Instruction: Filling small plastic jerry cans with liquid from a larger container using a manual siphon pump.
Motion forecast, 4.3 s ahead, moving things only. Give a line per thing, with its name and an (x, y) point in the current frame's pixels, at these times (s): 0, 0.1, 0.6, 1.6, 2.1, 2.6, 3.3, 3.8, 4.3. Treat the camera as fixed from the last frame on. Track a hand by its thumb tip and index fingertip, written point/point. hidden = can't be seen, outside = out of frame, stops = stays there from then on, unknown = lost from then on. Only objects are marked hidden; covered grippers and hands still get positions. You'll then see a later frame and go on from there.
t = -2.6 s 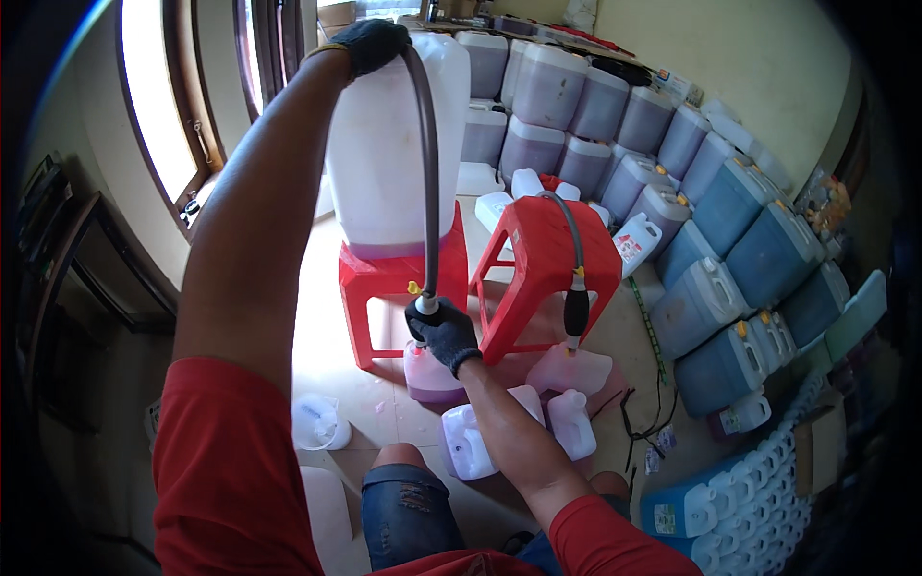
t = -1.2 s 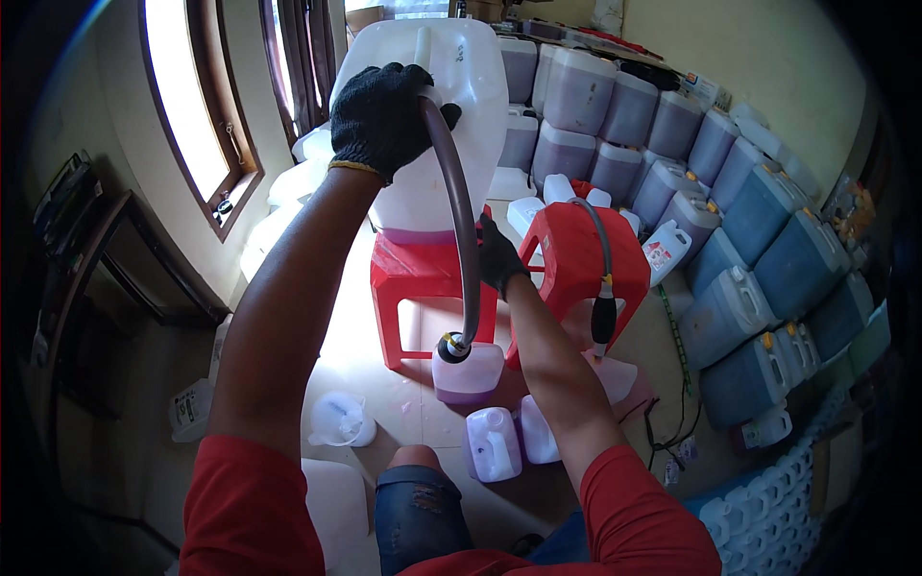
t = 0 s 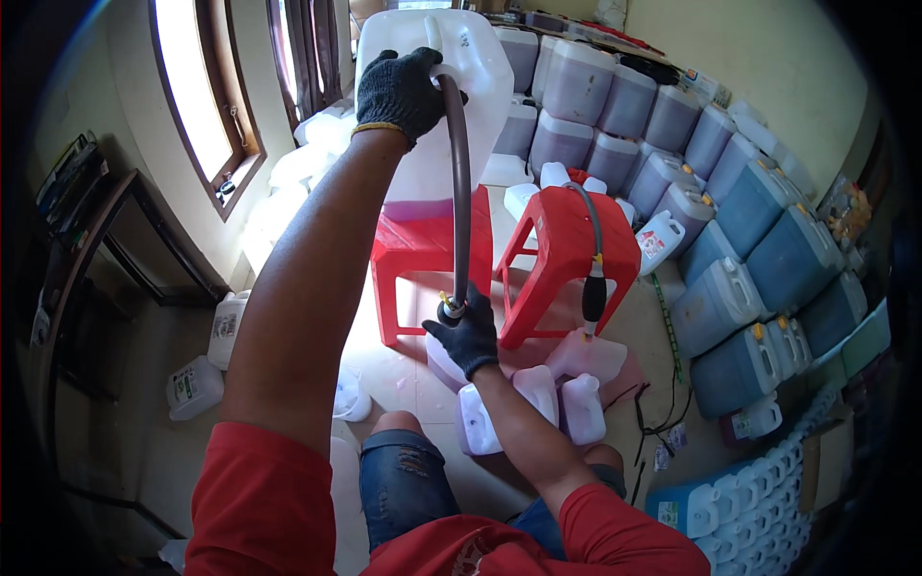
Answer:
siphon pump with thick dark hose and black bulb: (462, 223) (483, 215) (515, 205) (477, 217) (471, 215) (466, 211) stops
siphon pump with thin gray hose and black bulb: (598, 255) (598, 255) (598, 255) (598, 255) (598, 255) (598, 255) (598, 255) (602, 249) (617, 254)
left hand: (451, 93)/(433, 63) (461, 96)/(444, 64) (467, 103)/(444, 67) (457, 107)/(444, 74) (459, 99)/(447, 67) (451, 100)/(439, 69) (453, 97)/(443, 66) (448, 92)/(438, 61) (443, 94)/(432, 62)
right hand: (432, 323)/(463, 287) (452, 298)/(466, 289) (456, 294)/(468, 292) (445, 307)/(454, 294) (450, 318)/(447, 305) (440, 314)/(449, 302) (441, 306)/(455, 296) (577, 293)/(594, 284) (585, 304)/(606, 295)

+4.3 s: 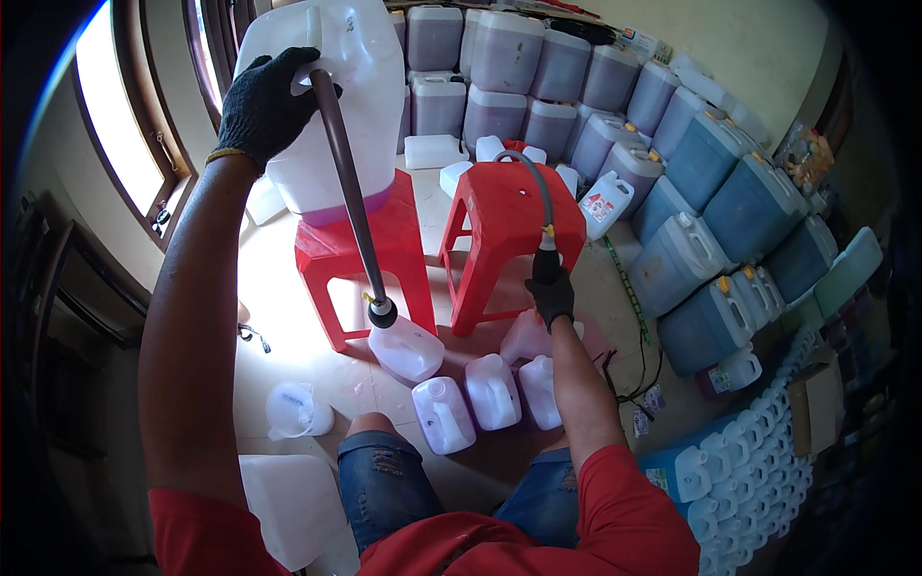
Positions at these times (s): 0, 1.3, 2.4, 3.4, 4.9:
large translucent white jerry can: (320, 132) (347, 112) (327, 137) (326, 129) (326, 123)
siphon pump with thick dark hose and black bulb: (356, 213) (356, 213) (356, 213) (356, 213) (376, 215)
siphon pump with thin gray hose and black bulb: (549, 228) (560, 230) (525, 244) stops
small translucent jerry can: (533, 338) (533, 338) (536, 332) (340, 357) (326, 385)
right hand: (527, 282)/(549, 268) (505, 264)/(536, 254) (569, 316)/(566, 306) (345, 323)/(351, 296) (384, 336)/(396, 299)

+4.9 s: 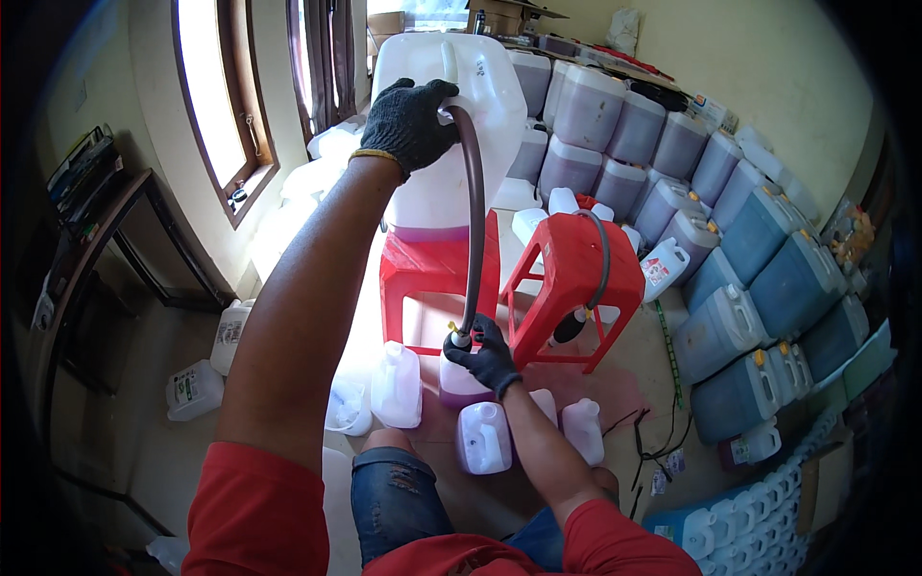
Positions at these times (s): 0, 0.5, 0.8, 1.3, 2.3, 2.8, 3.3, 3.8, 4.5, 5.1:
large translucent white jerry can: (447, 156) (447, 158) (450, 167) (429, 176) (449, 167) (447, 165) (436, 164) (438, 170) stops
left hand: (456, 127)/(446, 97) (465, 139)/(451, 105) (473, 135)/(455, 98) (458, 136)/(441, 100) (466, 135)/(452, 100) (465, 136)/(450, 102) (472, 133)/(457, 98) (465, 137)/(446, 100) stops
right hand: (447, 356)/(464, 325) (451, 332)/(462, 336) (450, 351)/(455, 343) (442, 346)/(448, 342) (457, 335)/(467, 338) (459, 331)/(467, 332) (450, 388)/(455, 378) (390, 384)/(381, 372) (405, 349)/(402, 345) (411, 372)/(409, 360)

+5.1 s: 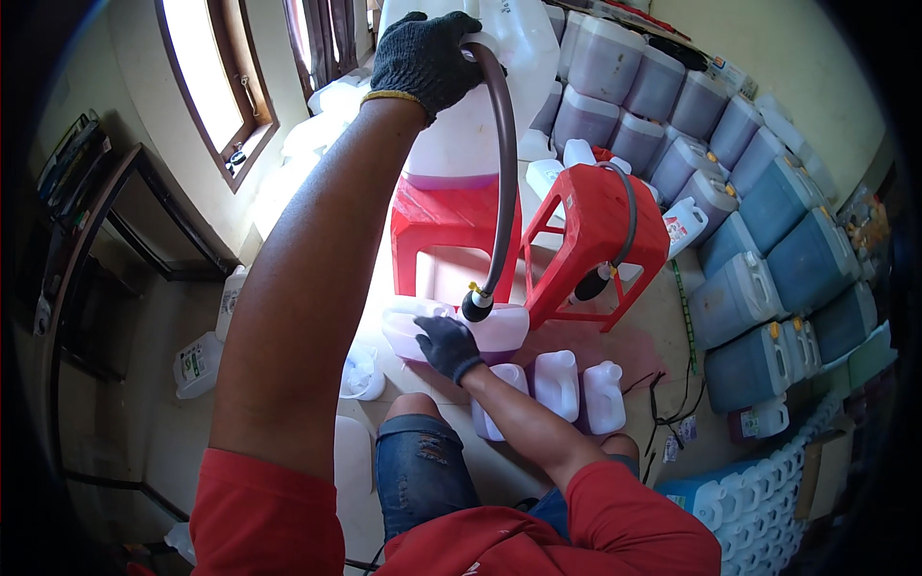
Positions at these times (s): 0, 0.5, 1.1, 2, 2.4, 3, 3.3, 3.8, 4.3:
right hand: (430, 330)/(427, 318) (465, 304)/(478, 291) (465, 301)/(475, 294) (469, 307)/(476, 293) (469, 298)/(476, 292) (465, 304)/(478, 292) (466, 304)/(481, 297) (470, 293)/(484, 299) (470, 304)/(478, 298)

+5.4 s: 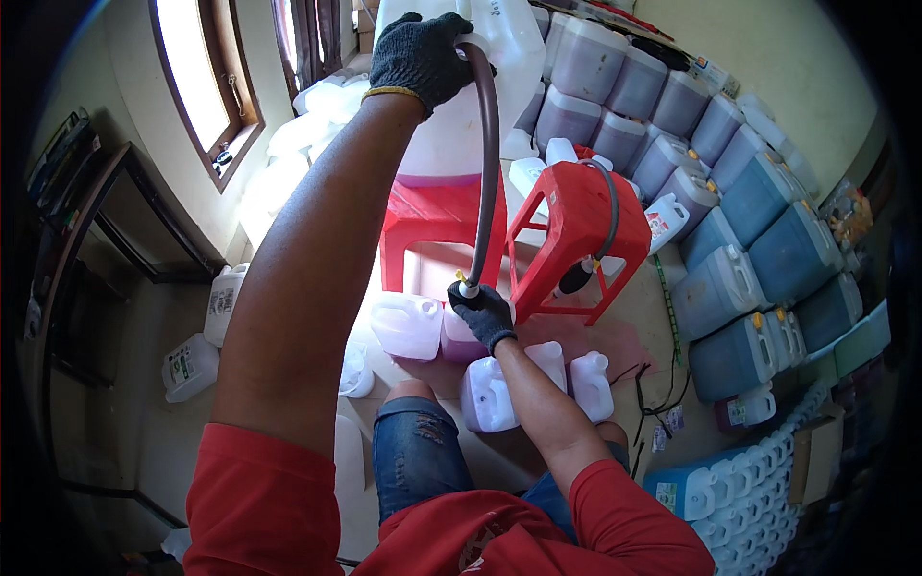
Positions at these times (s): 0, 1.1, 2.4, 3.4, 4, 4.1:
siphon pump with thick dark hose and black bulb: (490, 190) (493, 189) (603, 167) (574, 173) (597, 159) (577, 159)
right hand: (455, 302)/(465, 293) (454, 303)/(462, 295) (491, 290)/(500, 286) (496, 296)/(503, 277) (505, 272)/(506, 262) (480, 282)/(489, 264)

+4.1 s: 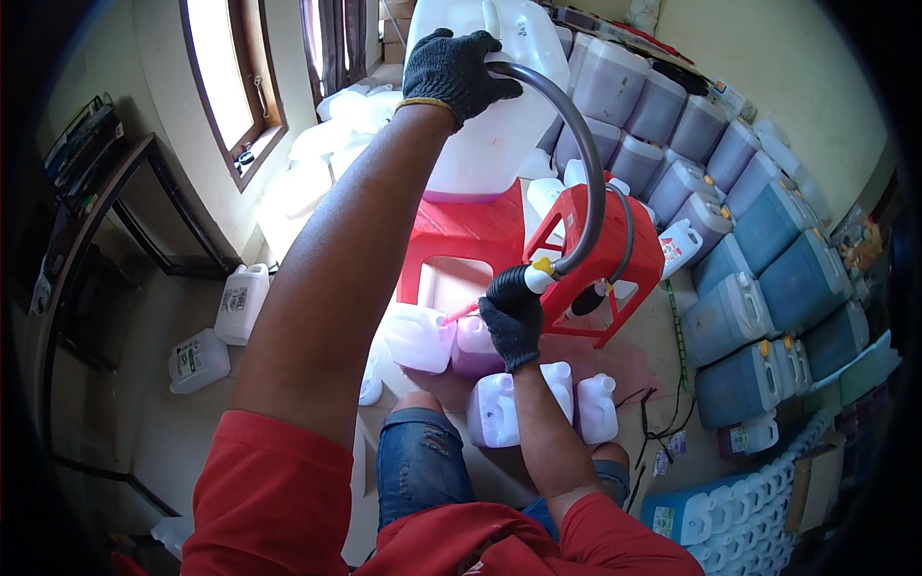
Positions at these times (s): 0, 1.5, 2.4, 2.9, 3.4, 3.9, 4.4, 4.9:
large translucent white jerry can: (487, 115) (500, 117) (501, 126) (499, 135) (499, 137) (501, 137) (499, 138) (503, 148)
siphon pump with thick dark hose and black bulb: (595, 184) (487, 213) stops
small translucent jerry can: (477, 348) (486, 347) (500, 342) (500, 342) (500, 342) (498, 342) (488, 358) (497, 427)
small translucent jerry can: (496, 410) (496, 410) (505, 404) (524, 455) (588, 467) (611, 433) stops
left hand: (516, 88)/(491, 45) (502, 97)/(477, 68) (497, 84)/(478, 53) (497, 79)/(480, 50) (500, 71)/(483, 44) (498, 74)/(482, 47) (500, 74)/(482, 47) (510, 71)/(490, 49)
right hand: (494, 299)/(503, 282) (510, 323)/(500, 317) (490, 409)/(515, 385) (519, 470)/(529, 448) (591, 483)/(608, 473) (523, 347)/(533, 326) (486, 355)/(501, 346) (495, 431)/(510, 430)

